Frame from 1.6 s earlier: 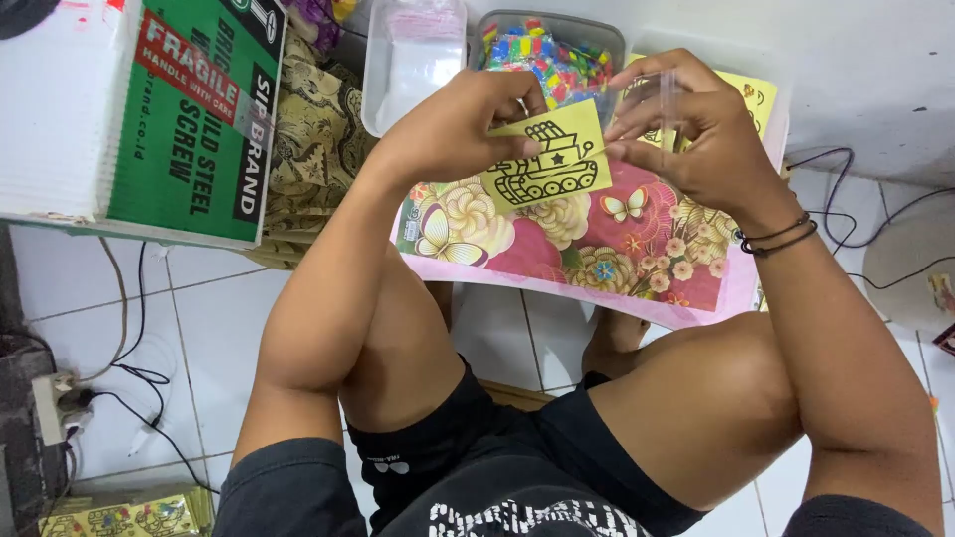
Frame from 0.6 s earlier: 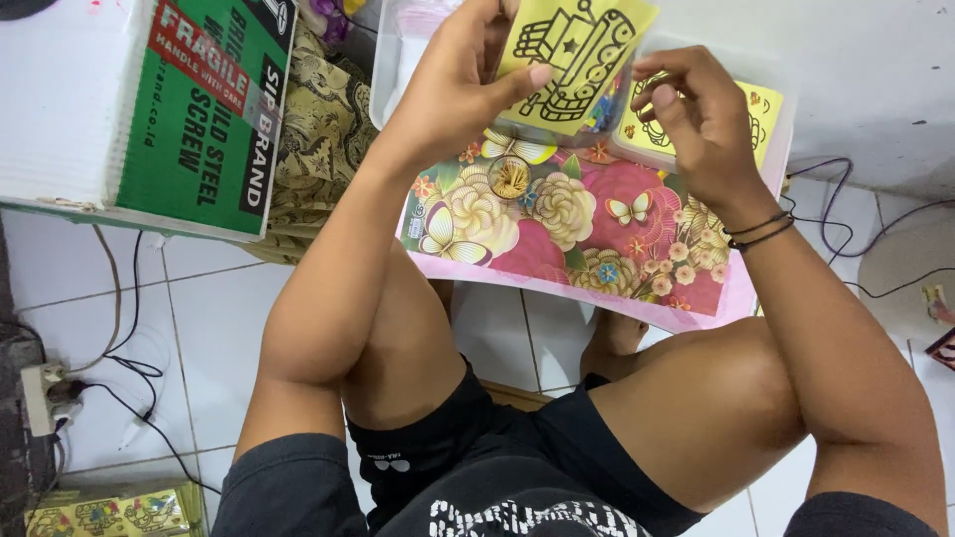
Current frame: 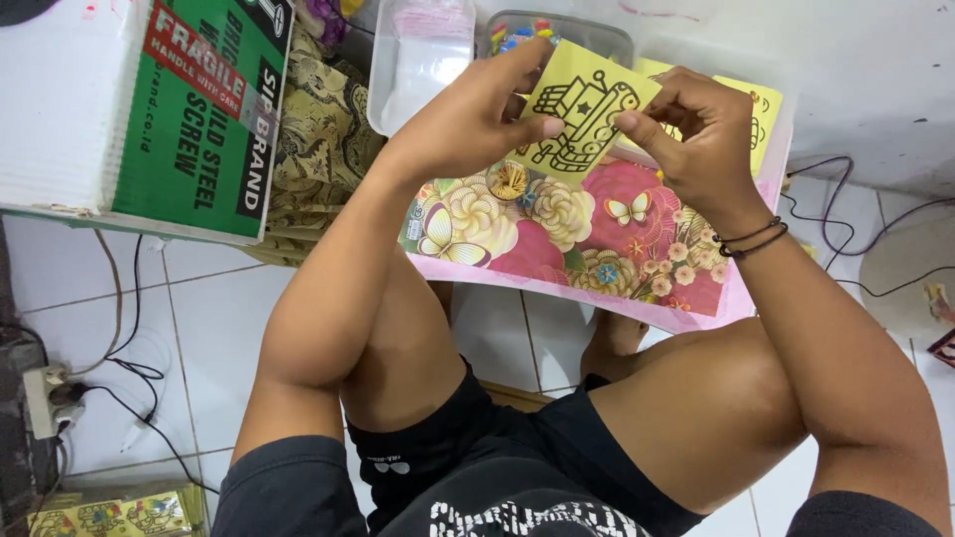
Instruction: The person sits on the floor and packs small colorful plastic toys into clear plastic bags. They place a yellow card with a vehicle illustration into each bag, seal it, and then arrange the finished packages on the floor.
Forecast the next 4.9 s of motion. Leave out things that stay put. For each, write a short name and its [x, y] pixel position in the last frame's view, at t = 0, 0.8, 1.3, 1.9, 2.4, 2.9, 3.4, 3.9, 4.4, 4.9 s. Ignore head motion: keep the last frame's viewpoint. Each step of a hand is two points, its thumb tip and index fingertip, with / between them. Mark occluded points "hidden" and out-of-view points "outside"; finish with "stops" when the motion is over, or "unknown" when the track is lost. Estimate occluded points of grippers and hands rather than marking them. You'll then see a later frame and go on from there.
clear plastic bag with yellow tank card: [582, 113] [555, 62] [563, 75] [566, 83] [568, 89] [561, 94] [547, 145] [547, 174] stops
strip of small colorful pieces: hidden hidden hidden hidden hidden hidden [616, 89] [611, 126] [576, 153] [569, 167]
left hand: [549, 129]/[561, 74] [522, 65]/[524, 13] [524, 80]/[536, 23] [525, 86]/[531, 30] [526, 90]/[538, 36] [523, 99]/[538, 37] [518, 144]/[550, 70] [523, 167]/[570, 97] [547, 155]/[542, 137] [542, 159]/[553, 143]
right hand: [622, 120]/[645, 132] [615, 137]/[605, 114] [578, 171]/[580, 138] [581, 164]/[592, 158] [589, 155]/[588, 160] [588, 138]/[573, 127] [680, 68]/[674, 59] [661, 117]/[662, 89] [608, 144]/[626, 115] [607, 181]/[593, 138]

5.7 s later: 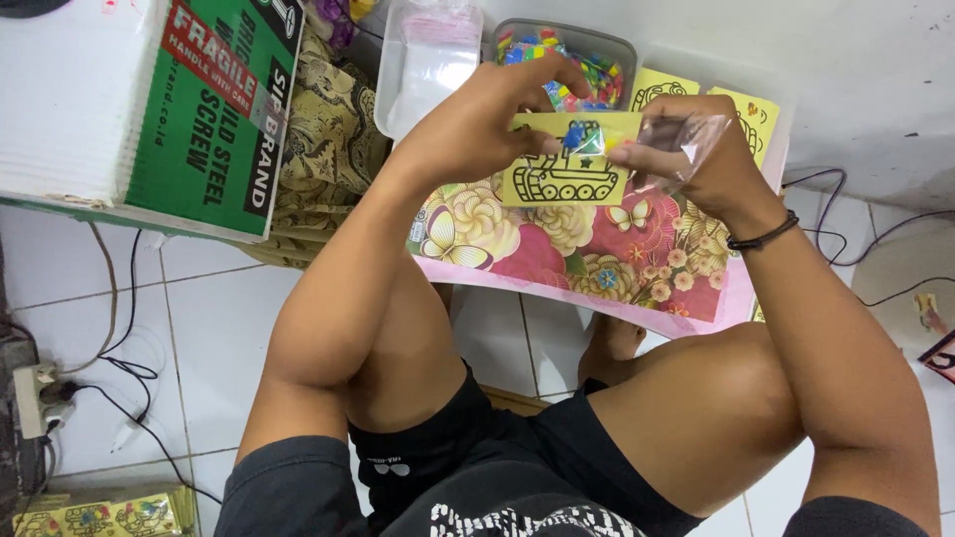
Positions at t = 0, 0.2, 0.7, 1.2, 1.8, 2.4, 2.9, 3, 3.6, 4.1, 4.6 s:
clear plastic bag with yellow tank card: [569, 160] [574, 161] [576, 178] [584, 158] [594, 83] [589, 76] [583, 72] [580, 69] [576, 72] stops
strip of small colorful pieces: [591, 140] [582, 148] [577, 158] [575, 187] [613, 111] [607, 109] [601, 104] [599, 101] [595, 98] [586, 111] [583, 114]
left hand: [548, 148]/[579, 88] [551, 154]/[588, 92] [542, 176]/[592, 118] [539, 151]/[557, 126] [560, 123]/[572, 51] [556, 111]/[561, 52] [552, 108]/[551, 55] [551, 106]/[551, 47] [549, 103]/[555, 37] [544, 110]/[548, 54] [543, 111]/[548, 45]
right hand: [619, 159]/[644, 157] [605, 159]/[640, 154] [596, 165]/[615, 149] [710, 73]/[660, 69] [637, 112]/[641, 102] [656, 99]/[647, 106] [633, 134]/[640, 121] [634, 128]/[645, 120] [642, 128]/[632, 115] [624, 141]/[625, 134] [630, 146]/[626, 137]

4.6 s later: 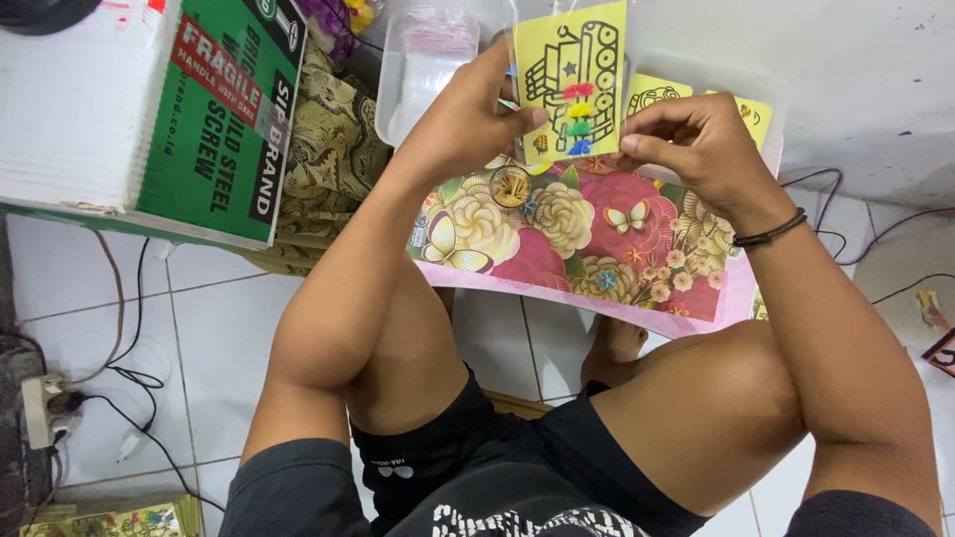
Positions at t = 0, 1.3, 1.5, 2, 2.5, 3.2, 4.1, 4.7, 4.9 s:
clear plastic bag with yellow tank card: [570, 85] [576, 103] [576, 100] [594, 143] [595, 126] [581, 113] [608, 88] [586, 117] [584, 124]
strip of small colorful pieces: [579, 119] [570, 139] [568, 137] [584, 175] [583, 156] [571, 134] [590, 125] [556, 124] [559, 133]
left hand: [539, 117]/[543, 53] [548, 136]/[558, 84] [541, 137]/[554, 85] [566, 95]/[560, 84] [557, 79]/[566, 56] [552, 75]/[564, 63] [568, 156]/[553, 0] [545, 100]/outside [554, 104]/[565, 10]
right hand: [626, 150]/[623, 141] [607, 168]/[610, 97] [623, 148]/[619, 89] [649, 116]/[649, 98] [649, 105]/[679, 61] [641, 102]/[646, 98] [680, 76]/[683, 76] [630, 132]/[627, 97] [619, 145]/[618, 128]

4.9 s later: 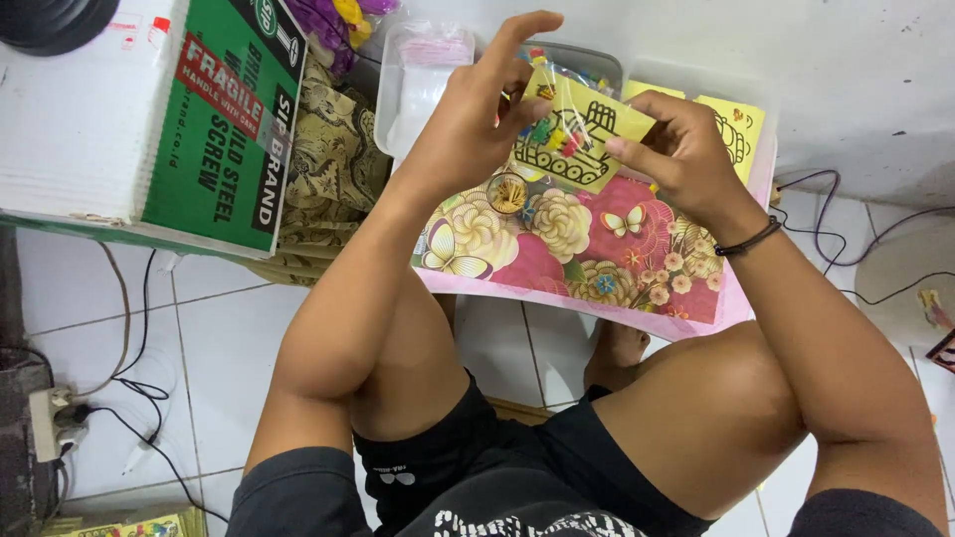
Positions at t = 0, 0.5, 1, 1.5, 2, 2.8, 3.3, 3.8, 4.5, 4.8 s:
clear plastic bag with yellow tank card: [577, 130] [611, 85] [568, 163] [562, 181] [563, 153] [582, 171] [573, 197] [579, 204] [594, 171] [601, 160]
strip of small colorful pieces: [554, 139] [577, 113] [553, 190] [549, 208] [560, 189] [598, 192] [592, 212] [600, 218] [611, 189] [620, 182]
left hand: [548, 111]/[554, 21] [555, 87]/[549, 16] [569, 127]/[570, 58] [565, 158]/[585, 71] [553, 124]/[575, 55] [563, 145]/[561, 95] [542, 159]/[547, 156] [552, 161]/[560, 159] [571, 148]/[543, 140] [561, 158]/[561, 125]
right hand: [613, 150]/[611, 133] [644, 115]/[647, 91] [612, 165]/[609, 81] [612, 173]/[595, 100] [621, 156]/[637, 57] [634, 143]/[614, 107] [614, 158]/[591, 122] [592, 163]/[600, 167] [640, 133]/[649, 142] [654, 116]/[654, 125]

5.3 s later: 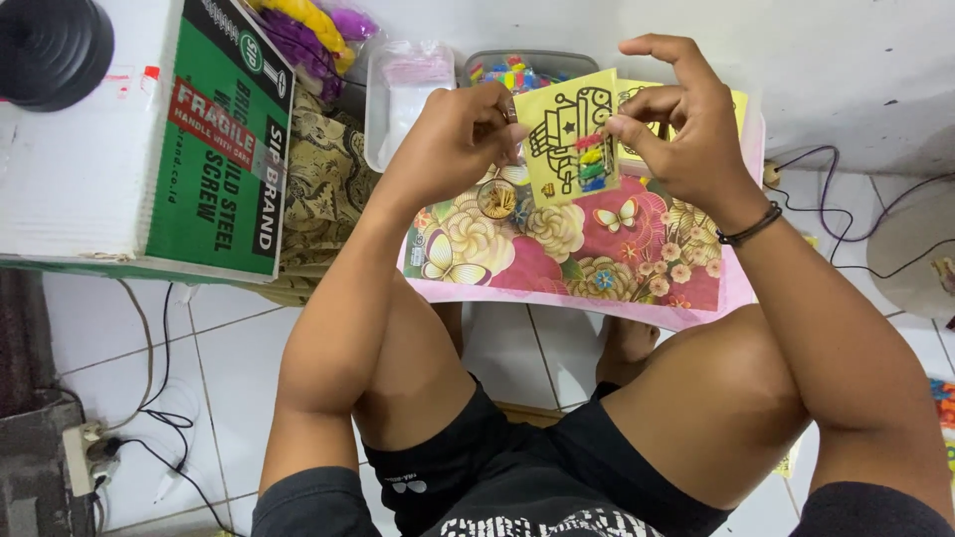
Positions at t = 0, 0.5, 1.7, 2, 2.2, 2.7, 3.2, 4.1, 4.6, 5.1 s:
clear plastic bag with yellow tank card: [569, 137] [564, 143] [838, 274] [952, 278] outside [761, 361] [739, 357] [740, 349] [752, 350] [745, 347]
strip of small colorful pieces: [591, 163] [590, 155] [674, 244] [733, 235] [829, 214] hidden hidden hidden hidden hidden
left hand: [524, 136]/[510, 133] [520, 133]/[509, 142] [502, 214]/[504, 187] [475, 206]/[488, 184] [472, 204]/[480, 181] [468, 203]/[472, 182] [473, 208]/[475, 188] [479, 208]/[480, 193] stops
right hand: [619, 125]/[628, 48] [619, 117]/[623, 68] [678, 236]/[693, 202] [739, 221]/[773, 193] [865, 213]/[871, 210] [731, 350]/[743, 342] [711, 354]/[715, 341] [682, 350]/[717, 339] [688, 344]/[720, 345] [682, 351]/[703, 339]

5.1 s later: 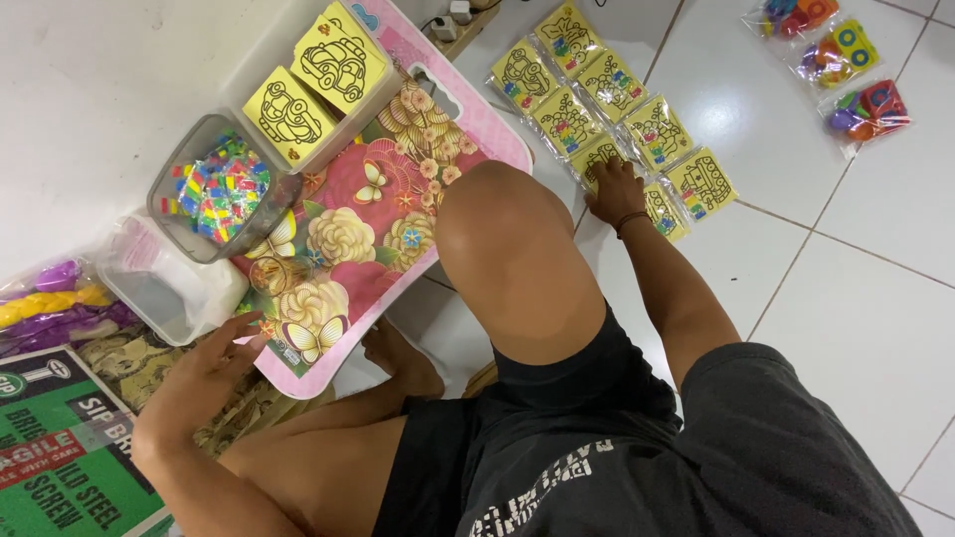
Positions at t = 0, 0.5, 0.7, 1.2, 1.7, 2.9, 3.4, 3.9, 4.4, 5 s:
clear plastic bag with yellow tank card: [600, 161] [602, 182] [602, 182] hidden hidden hidden hidden hidden hidden hidden
empty clear plastic bag: hidden hidden hidden hidden hidden [195, 264] [233, 235] [244, 228] [231, 229] [219, 221]
left hand: [258, 346]/[260, 320] [256, 343]/[252, 317] [262, 333]/[258, 295] [237, 260]/[223, 245] [209, 272]/[204, 265] [182, 260]/[205, 267] [209, 263]/[240, 257] [197, 258]/[213, 244] [237, 291]/[216, 224] [225, 235]/[231, 224]
right hand: [591, 195]/[596, 168] [587, 168]/[595, 152] [561, 123]/[565, 102] [308, 203]/[285, 166] [367, 216]/[371, 188] [356, 220]/[369, 185] [271, 205]/[150, 178] [268, 191]/[264, 189] [232, 190]/[217, 182] [183, 180]/[190, 179]

